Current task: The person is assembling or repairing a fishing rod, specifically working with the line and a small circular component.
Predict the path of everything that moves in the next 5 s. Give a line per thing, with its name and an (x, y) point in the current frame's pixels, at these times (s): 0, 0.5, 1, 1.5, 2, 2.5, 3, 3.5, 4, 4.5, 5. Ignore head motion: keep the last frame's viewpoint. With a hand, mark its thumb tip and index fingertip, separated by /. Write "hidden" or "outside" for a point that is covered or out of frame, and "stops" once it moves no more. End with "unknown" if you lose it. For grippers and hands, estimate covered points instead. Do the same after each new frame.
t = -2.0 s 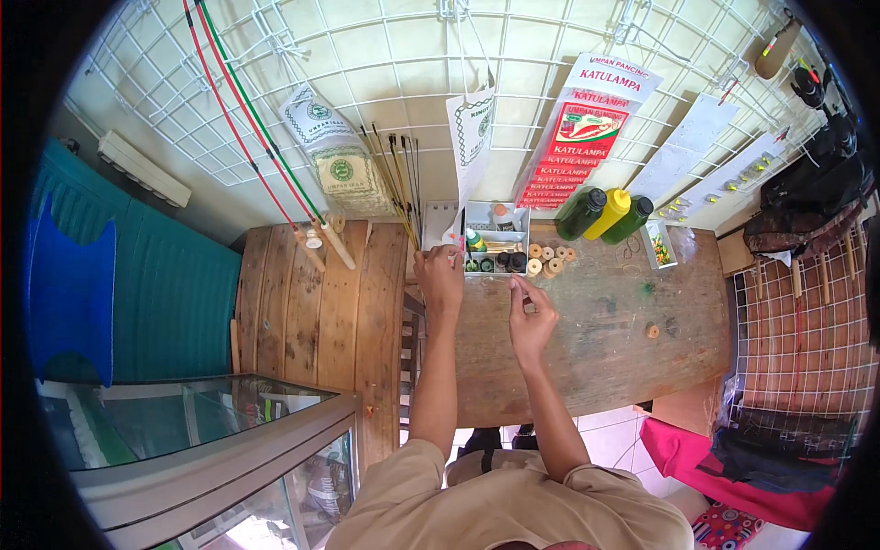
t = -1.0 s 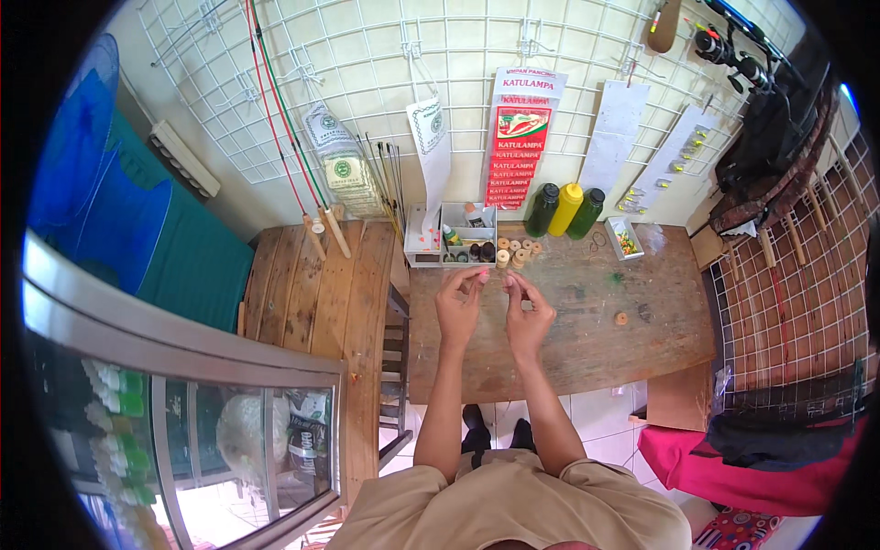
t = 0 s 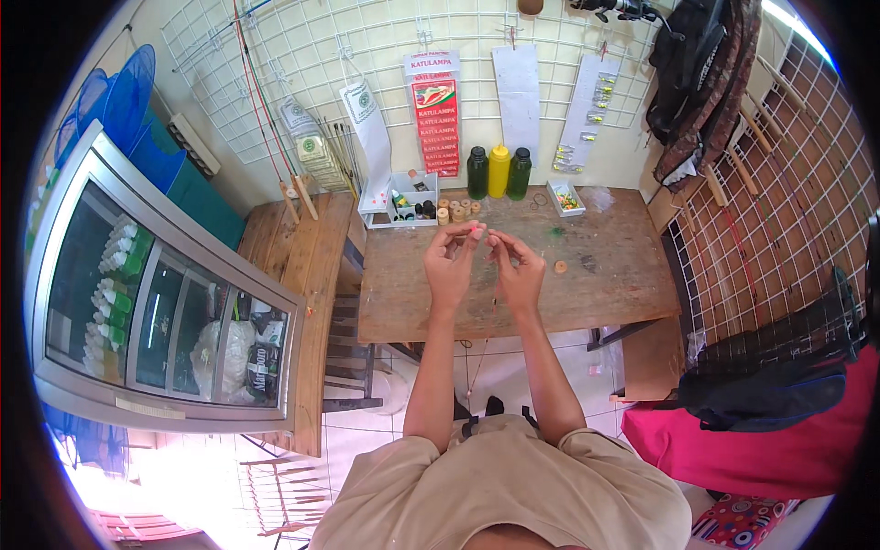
small pink bead: (477, 232) (480, 225) (477, 202) (475, 187) (490, 179) (491, 182) (503, 179) (500, 170) (499, 162) stops
fishing line rig with red section: (481, 296) (494, 306) (495, 294) (491, 296) (506, 293) (506, 296) (513, 292) (516, 281) (511, 258) (511, 238) (508, 241)
left hand: (477, 233)/(472, 225) (479, 225)/(472, 218) (477, 204)/(470, 196) (476, 188)/(469, 179) (489, 179)/(483, 171) (491, 183)/(483, 175) (503, 180)/(497, 171) (501, 170)/(494, 162) (498, 164)/(493, 157) (495, 161)/(487, 153) (491, 160)/(483, 155)
right hand: (494, 241)/(490, 232) (494, 244)/(493, 233) (493, 235)/(491, 230) (486, 239)/(484, 232) (508, 230)/(504, 219) (503, 235)/(498, 227) (507, 236)/(508, 229) (509, 229)/(509, 220) (505, 213)/(503, 204) (515, 173)/(516, 163) (513, 161)/(513, 150)

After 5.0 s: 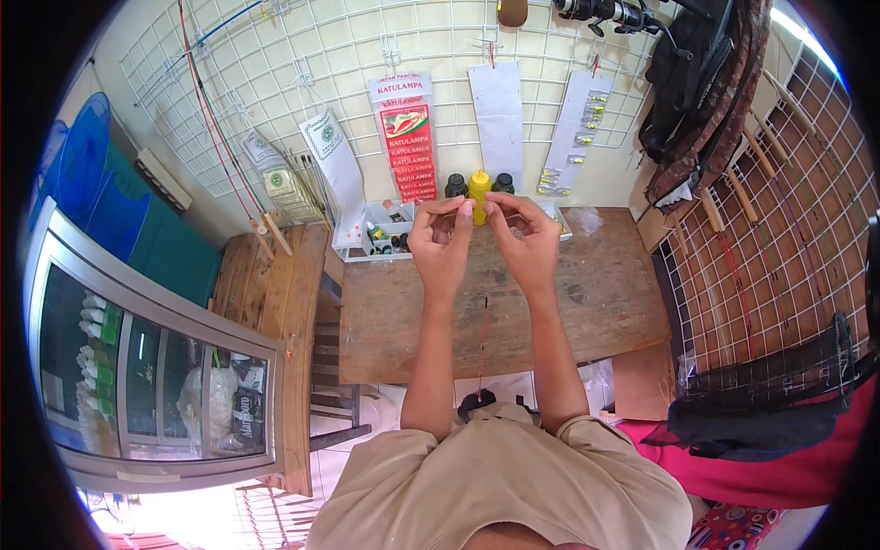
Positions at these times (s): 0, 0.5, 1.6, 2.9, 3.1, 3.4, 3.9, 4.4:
small pink bead: (469, 205) (474, 200) (490, 207) (503, 204) (498, 197) (498, 194) (490, 189) (483, 189)
left hand: (465, 208)/(457, 202) (473, 202)/(464, 196) (490, 209)/(485, 203) (502, 203)/(497, 197) (499, 195)/(489, 186) (496, 195)/(490, 186) (489, 190)/(485, 182) (482, 191)/(479, 183)
right hand: (490, 209)/(491, 196) (495, 193)/(492, 184) (512, 189)/(518, 165) (521, 187)/(522, 178) (520, 195)/(522, 186) (512, 204)/(517, 194) (508, 203)/(511, 189) (502, 203)/(506, 189)

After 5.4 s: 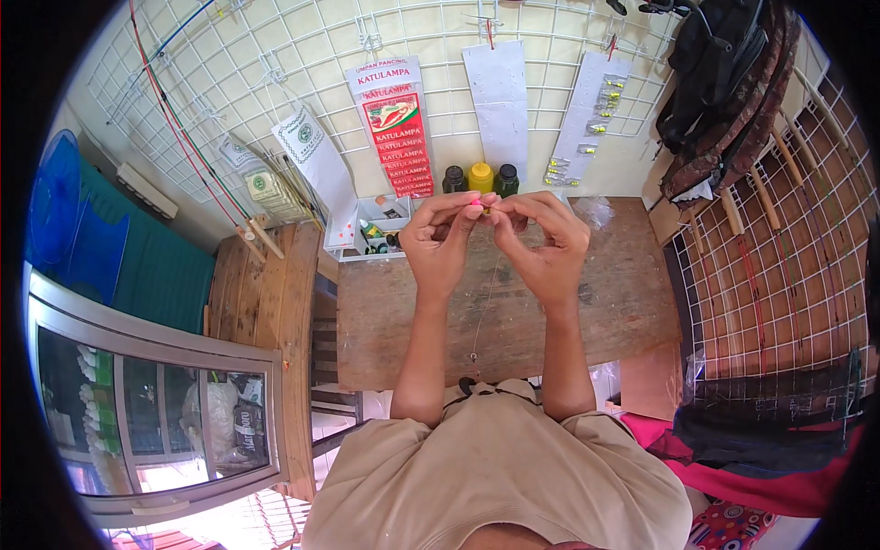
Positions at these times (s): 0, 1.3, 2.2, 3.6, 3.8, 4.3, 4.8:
small pink bead: (476, 202) (488, 200) (472, 224) (480, 310) (465, 283) (476, 259) (481, 252)
fishing line rig with red section: (480, 316) (486, 308) (476, 310) (480, 340) (472, 331) (476, 315) (485, 303)
left hand: (474, 208)/(471, 195) (483, 209)/(463, 175) (469, 227)/(465, 220) (481, 329)/(472, 303) (470, 294)/(459, 279) (476, 265)/(473, 254) (483, 255)/(481, 242)
right hand: (498, 215)/(502, 200) (499, 201)/(497, 185) (539, 182)/(530, 183) (532, 220)/(533, 219) (522, 234)/(520, 229) (549, 264)/(547, 254) (505, 258)/(499, 246)

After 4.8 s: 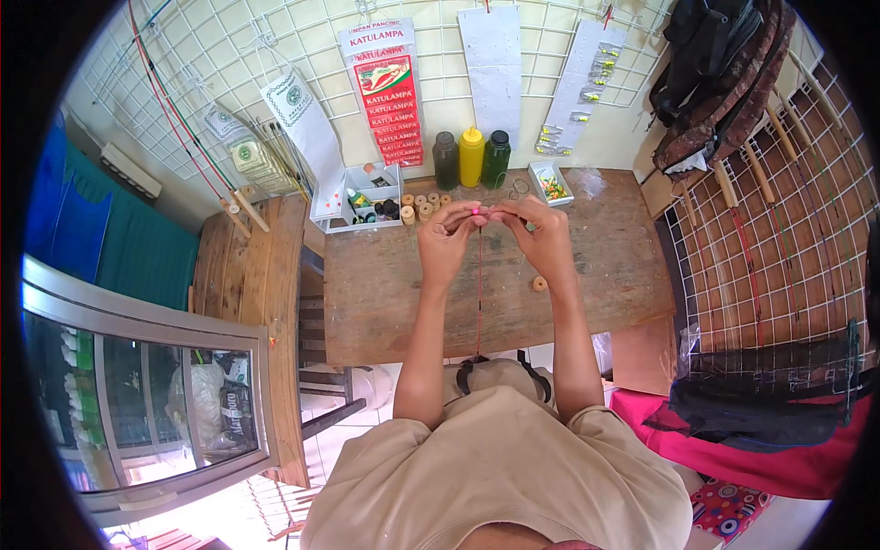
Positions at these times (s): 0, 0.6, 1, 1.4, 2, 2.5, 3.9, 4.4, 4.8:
small pink bead: (476, 212) (479, 217) (479, 217) (474, 215) (471, 215) (474, 216) (478, 213) (477, 220) (499, 245)
fishing line rig with red section: (480, 265) (485, 268) (484, 269) (482, 269) (481, 267) (483, 269) (490, 266) (491, 286) (491, 305)
right hand: (501, 218)/(495, 204) (498, 222)/(495, 215) (492, 223)/(490, 211) (486, 224)/(484, 209) (482, 222)/(484, 208) (481, 219)/(491, 215) (492, 210)/(491, 203) (510, 193)/(511, 191) (514, 186)/(515, 185)

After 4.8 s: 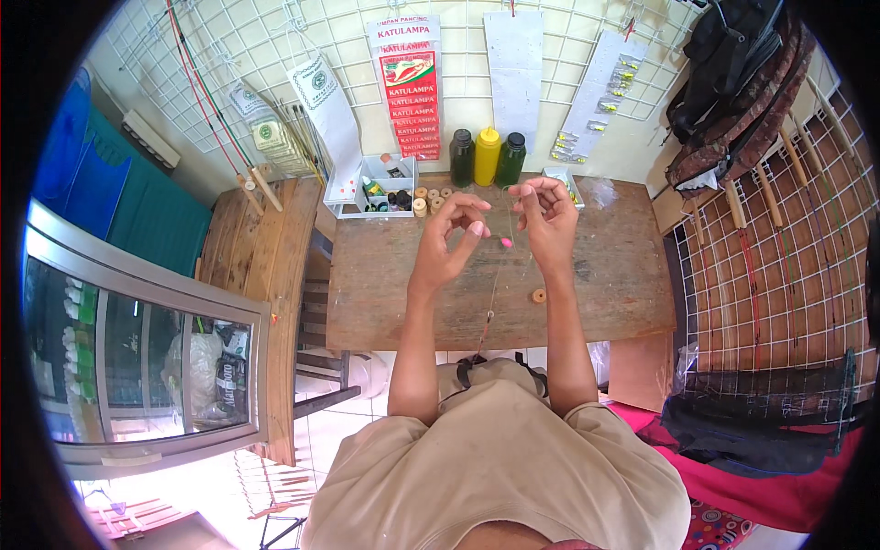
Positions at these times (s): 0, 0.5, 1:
fishing line rig with red section: (492, 300) (500, 294) (489, 269)
left hand: (484, 228)/(484, 209) (504, 339)/(488, 247) (514, 287)/(490, 234)

